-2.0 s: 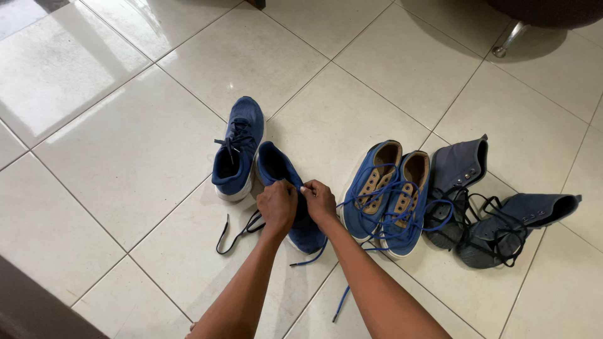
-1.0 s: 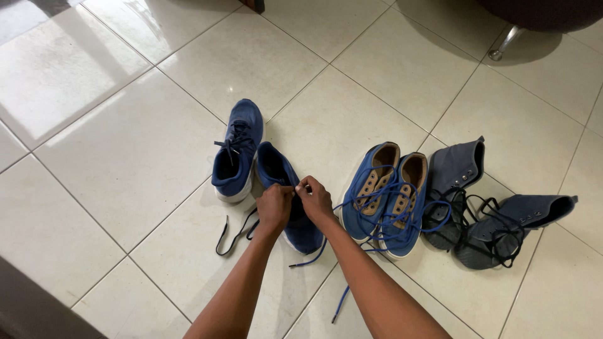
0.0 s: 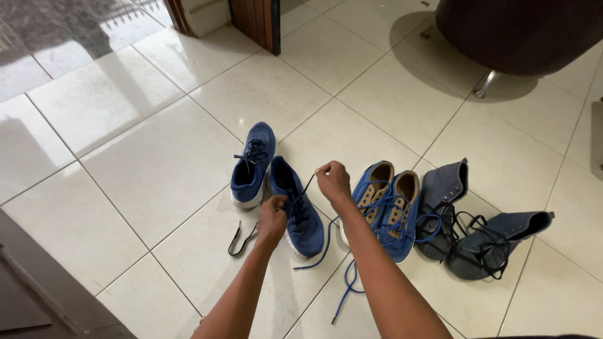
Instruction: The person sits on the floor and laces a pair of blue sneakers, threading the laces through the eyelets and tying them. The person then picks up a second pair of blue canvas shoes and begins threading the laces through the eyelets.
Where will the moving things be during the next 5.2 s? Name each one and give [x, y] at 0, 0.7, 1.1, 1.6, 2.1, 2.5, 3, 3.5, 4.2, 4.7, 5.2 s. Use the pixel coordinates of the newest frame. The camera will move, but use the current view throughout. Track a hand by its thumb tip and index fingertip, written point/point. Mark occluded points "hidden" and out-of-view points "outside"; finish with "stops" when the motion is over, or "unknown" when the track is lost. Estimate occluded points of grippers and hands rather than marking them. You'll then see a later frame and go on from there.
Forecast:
blue running sneaker: [296, 207] [311, 211] stops
dark navy shoelace: [298, 200] [319, 205] [320, 205] [317, 212] [315, 211] [315, 210] [306, 217] [305, 217] [303, 216] [305, 209] [308, 205]
left hand: [276, 214]/[283, 198] [277, 221]/[279, 209] [295, 220]/[295, 223] [284, 210]/[291, 221] [288, 197]/[296, 194] [290, 167]/[299, 166] [292, 134]/[306, 134] [296, 134]/[303, 131] [304, 150]/[310, 149] [290, 168]/[291, 151] [290, 187]/[290, 177]
right hand: [319, 168]/[321, 172] [362, 93]/[360, 99] [349, 119]/[350, 125] [333, 181]/[328, 178] [332, 217]/[332, 217] [326, 215]/[325, 217] [338, 167]/[334, 163] [340, 132]/[335, 130] [324, 147]/[317, 144] [328, 166]/[329, 164] [327, 189]/[328, 190]

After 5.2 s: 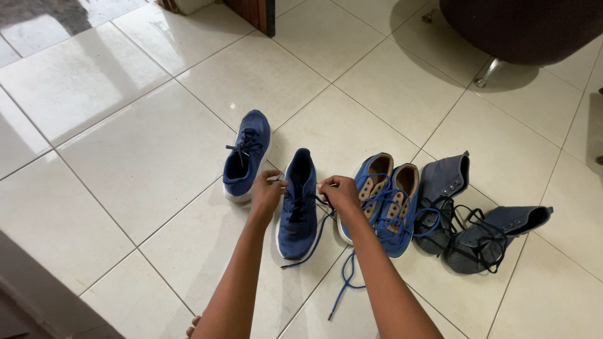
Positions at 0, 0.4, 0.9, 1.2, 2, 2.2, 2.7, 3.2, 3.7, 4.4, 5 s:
blue running sneaker: [299, 205] [299, 205] [298, 202] [297, 203] [297, 204] [296, 204] [292, 218] [298, 235] [299, 228] stops
dark navy shoelace: [298, 203] [295, 200] [295, 198] [295, 198] [293, 200] [293, 198] [291, 207] [291, 231] [294, 224] [297, 208] [295, 214]
left hand: [278, 184]/[278, 172] [279, 189]/[275, 177] [292, 191]/[286, 185] [292, 192]/[287, 184] [280, 183]/[278, 183] [282, 175]/[280, 174] [280, 124]/[288, 123] [287, 217]/[289, 198] [299, 233]/[284, 204] [284, 196]/[282, 198] [281, 143]/[280, 148]
right hand: [318, 186]/[319, 187] [301, 188]/[302, 188] [298, 188]/[299, 188] [297, 186]/[299, 187] [292, 186]/[294, 178] [289, 185]/[290, 175] [292, 146]/[292, 144] [285, 155]/[286, 150] [292, 152]/[290, 150] [322, 142]/[319, 146] [324, 148]/[318, 159]

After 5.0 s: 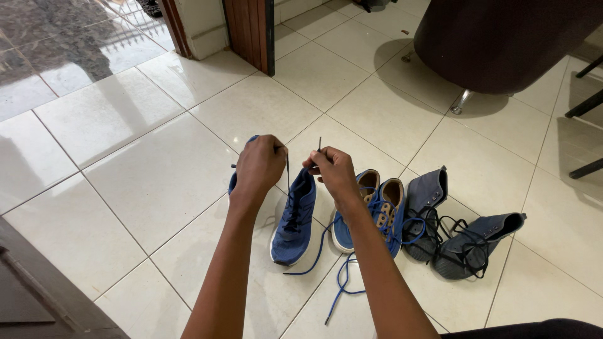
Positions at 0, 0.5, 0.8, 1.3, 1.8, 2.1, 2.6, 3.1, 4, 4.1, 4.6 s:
blue running sneaker: [294, 218] [294, 218] [294, 218] [294, 218] [294, 218] [294, 218] [294, 218] [294, 218] [297, 212] [299, 209] [302, 208]
dark navy shoelace: [293, 205] [293, 207] [294, 204] [294, 204] [294, 206] [294, 207] [292, 215] [288, 204] [294, 208] [298, 206] [305, 205]
left hand: [281, 148]/[280, 153] [304, 146]/[310, 137] [294, 144]/[300, 138] [302, 144]/[309, 133] [304, 159]/[317, 150] [307, 164]/[315, 157] [307, 203]/[310, 201] [267, 174]/[268, 170] [293, 194]/[294, 190] [294, 189]/[297, 186] [304, 198]/[303, 196]
right hand: [314, 152]/[310, 161] [312, 149]/[308, 165] [310, 154]/[314, 175] [317, 145]/[311, 164] [324, 145]/[318, 149] [327, 152]/[323, 148] [306, 159]/[304, 136] [316, 183]/[314, 177] [304, 200]/[316, 203] [302, 198]/[316, 202] [306, 200]/[311, 199]

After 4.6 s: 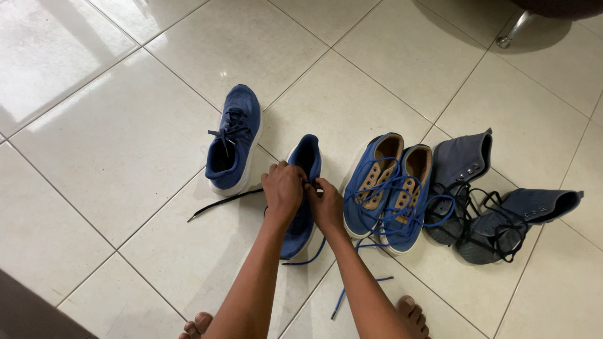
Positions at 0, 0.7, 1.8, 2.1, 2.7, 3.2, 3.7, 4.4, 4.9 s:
dark navy shoelace: [305, 191] [310, 188] [321, 173] [324, 180] [298, 189] [296, 204] [296, 232] [309, 231] [299, 226]
left hand: [303, 182]/[302, 179] [308, 184]/[307, 181] [308, 201]/[309, 179] [307, 195]/[311, 174] [264, 172]/[268, 171] [257, 122]/[270, 105] [278, 153]/[281, 119] [329, 197]/[318, 182] [306, 165]/[310, 162]
right hand: [306, 185]/[312, 182] [309, 185]/[315, 187] [408, 100]/[414, 110] [414, 92]/[417, 109] [386, 113]/[381, 127] [354, 137]/[342, 133] [340, 181]/[335, 170] [327, 195]/[324, 192] [325, 185]/[327, 173]

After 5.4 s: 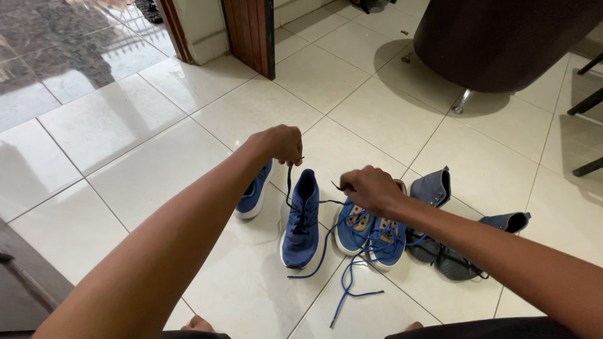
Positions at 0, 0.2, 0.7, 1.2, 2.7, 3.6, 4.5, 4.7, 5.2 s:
left hand: [297, 164]/[294, 163] [295, 168]/[292, 165] [270, 190]/[267, 180] [280, 170]/[275, 173] [304, 193]/[290, 197] [299, 198]/[295, 203] [300, 200]/[298, 199] [301, 199]/[300, 197] [295, 194]/[294, 196]
right hand: [348, 191]/[344, 189] [357, 189]/[354, 191] [349, 199]/[347, 199] [351, 200]/[351, 203] [312, 190]/[313, 192] [307, 195]/[309, 198] [308, 197]/[307, 199] [307, 196]/[306, 198] [311, 194]/[307, 195]

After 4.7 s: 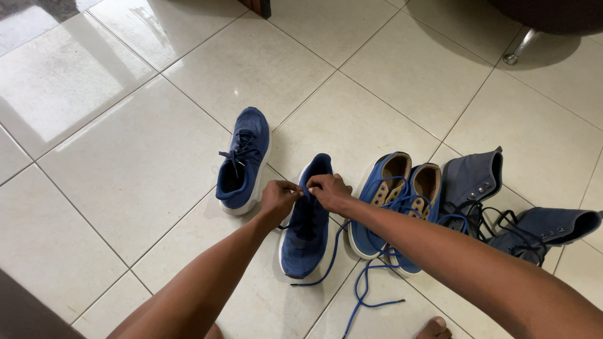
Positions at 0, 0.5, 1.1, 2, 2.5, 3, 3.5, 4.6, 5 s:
blue running sneaker: [306, 218] [305, 217] [299, 229] [285, 211] [285, 211] [285, 211] [290, 205] stops
dark navy shoelace: [303, 215] [301, 217] [291, 218] [273, 201] [271, 200] [285, 204] [287, 198] [291, 197] [303, 197]
left hand: [302, 195]/[300, 191] [294, 189]/[293, 191] [277, 124]/[279, 121] [273, 113]/[272, 112] [244, 161]/[246, 160] [289, 190]/[283, 190] [301, 172]/[296, 179] [292, 154]/[292, 158] [337, 143]/[341, 138]
right hand: [310, 190]/[309, 191] [315, 187]/[310, 187] [319, 176]/[308, 175] [354, 229]/[330, 207] [349, 214]/[327, 188] [340, 210]/[320, 191] [347, 213]/[329, 192] [357, 215]/[346, 202] [325, 181]/[335, 178]

